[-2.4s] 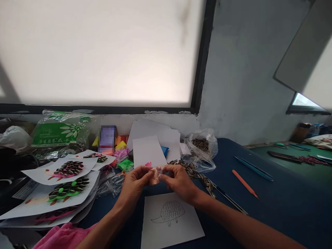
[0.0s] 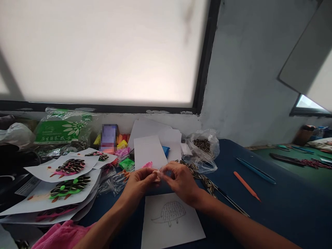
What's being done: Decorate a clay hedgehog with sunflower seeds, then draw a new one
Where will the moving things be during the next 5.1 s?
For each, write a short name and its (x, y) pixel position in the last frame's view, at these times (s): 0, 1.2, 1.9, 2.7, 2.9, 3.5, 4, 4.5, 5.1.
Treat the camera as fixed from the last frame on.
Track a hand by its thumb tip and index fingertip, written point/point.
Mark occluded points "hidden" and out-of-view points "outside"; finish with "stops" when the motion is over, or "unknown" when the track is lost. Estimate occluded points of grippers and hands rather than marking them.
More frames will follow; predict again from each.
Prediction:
small clear bag of peach clay: (158, 174) (157, 175) (158, 174) (154, 169) (154, 170) (148, 178) hidden hidden hidden
piece of peach clay: hidden hidden hidden (167, 165) (166, 167) (168, 175) (169, 183) (169, 187) (167, 186)
left hand: (162, 173)/(160, 174) (161, 175)/(158, 168) (161, 177)/(158, 169) (156, 167)/(153, 162) (156, 168)/(153, 165) (145, 173)/(149, 174) (175, 181)/(174, 191) (173, 181)/(166, 195) (170, 175)/(164, 184)
right hand: (159, 174)/(159, 178) (160, 178)/(158, 181) (162, 168)/(161, 175) (163, 162)/(166, 168) (162, 165)/(167, 169) (159, 174)/(162, 178) (166, 185)/(167, 189) (165, 188)/(165, 187) (175, 185)/(173, 185)

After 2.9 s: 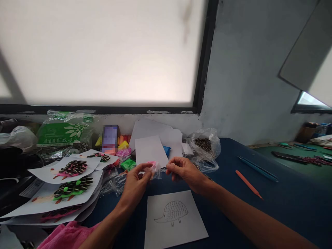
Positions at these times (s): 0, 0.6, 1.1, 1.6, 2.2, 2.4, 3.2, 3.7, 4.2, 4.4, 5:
small clear bag of peach clay: (155, 170) (150, 178) hidden hidden hidden hidden hidden hidden hidden hidden hidden
piece of peach clay: (168, 167) (169, 175) (170, 182) (171, 186) (168, 186) (167, 185) (166, 184) (167, 185) (174, 170) (177, 165) hidden
left hand: (157, 168)/(154, 165) (146, 173)/(150, 174) (176, 180)/(175, 190) (174, 181)/(167, 195) (171, 175)/(166, 184) (173, 176)/(164, 190) (172, 182)/(165, 192) (173, 183)/(168, 195) (172, 186)/(166, 192) (162, 177)/(165, 172) (157, 175)/(156, 179)
right hand: (163, 165)/(168, 169) (160, 174)/(163, 178) (168, 185)/(168, 189) (166, 188)/(167, 187) (176, 184)/(175, 185) (164, 187)/(163, 188) (165, 185)/(164, 192) (165, 185)/(163, 191) (174, 177)/(176, 182) (180, 165)/(176, 165) (172, 194)/(171, 200)

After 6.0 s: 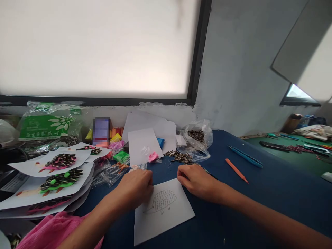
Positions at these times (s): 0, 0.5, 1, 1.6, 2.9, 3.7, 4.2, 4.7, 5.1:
paper with hedgehog drawing: (161, 207) (163, 210) stops
left hand: (146, 186)/(149, 189) (151, 180)/(154, 174) (156, 182)/(163, 178) (155, 184)/(160, 183) (153, 185)/(160, 184) (156, 185)/(160, 183) (156, 186)/(162, 181) stops
right hand: (180, 176)/(181, 183) (165, 171)/(164, 174) (169, 208)/(170, 213) (167, 216)/(167, 221) (165, 224)/(165, 240) (174, 224)/(166, 226) outside/(162, 223) (164, 238)/(162, 219) (160, 240)/(161, 216)

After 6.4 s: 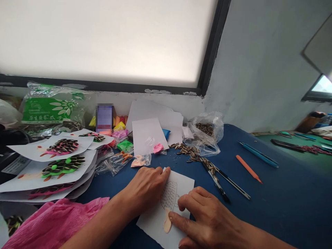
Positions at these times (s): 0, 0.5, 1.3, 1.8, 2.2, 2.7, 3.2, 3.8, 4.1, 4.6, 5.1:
right hand: (176, 240)/(171, 219) (174, 234)/(169, 211) (178, 220)/(175, 210) (171, 229)/(170, 219) (177, 218)/(173, 211) (175, 232)/(171, 218) (179, 229)/(172, 218) (175, 232)/(168, 218) (176, 225)/(171, 218) (180, 238)/(172, 229) (178, 221)/(170, 215)

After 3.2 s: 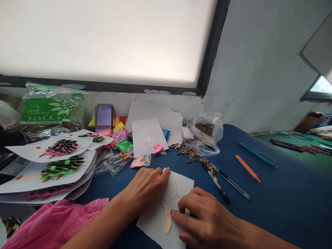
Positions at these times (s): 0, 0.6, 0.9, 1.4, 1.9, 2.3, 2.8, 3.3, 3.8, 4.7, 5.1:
right hand: (179, 229)/(172, 218) (175, 233)/(168, 218) (176, 226)/(171, 218) (181, 238)/(172, 229) (178, 222)/(170, 215) (180, 222)/(172, 211) (175, 238)/(170, 229) (170, 241)/(168, 230) (174, 243)/(166, 228) (173, 236)/(166, 231) (174, 227)/(169, 227)

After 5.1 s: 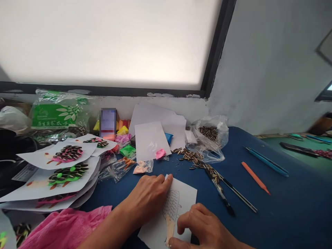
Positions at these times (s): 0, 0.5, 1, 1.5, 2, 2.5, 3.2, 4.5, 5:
paper with hedgehog drawing: (170, 215) (170, 215) (170, 215) (170, 215) (170, 215) (170, 215) (170, 215) (162, 216) (157, 214)
piece of peach clay: (170, 228) (169, 228) (169, 227) (169, 229) (169, 230) (169, 229) (169, 228) (151, 222) (143, 218)
left hand: (160, 187)/(172, 178) (160, 186)/(171, 177) (160, 187)/(171, 176) (160, 187)/(171, 176) (160, 187)/(170, 177) (159, 187)/(171, 177) (159, 187)/(171, 178) (162, 185)/(161, 183) (161, 187)/(165, 185)
right hand: (175, 240)/(170, 239) (171, 244)/(164, 244) (173, 234)/(169, 239) (169, 240)/(168, 243) (176, 244)/(169, 246) outside (179, 244)/(169, 240) (197, 203)/(196, 210) (178, 184)/(177, 181)

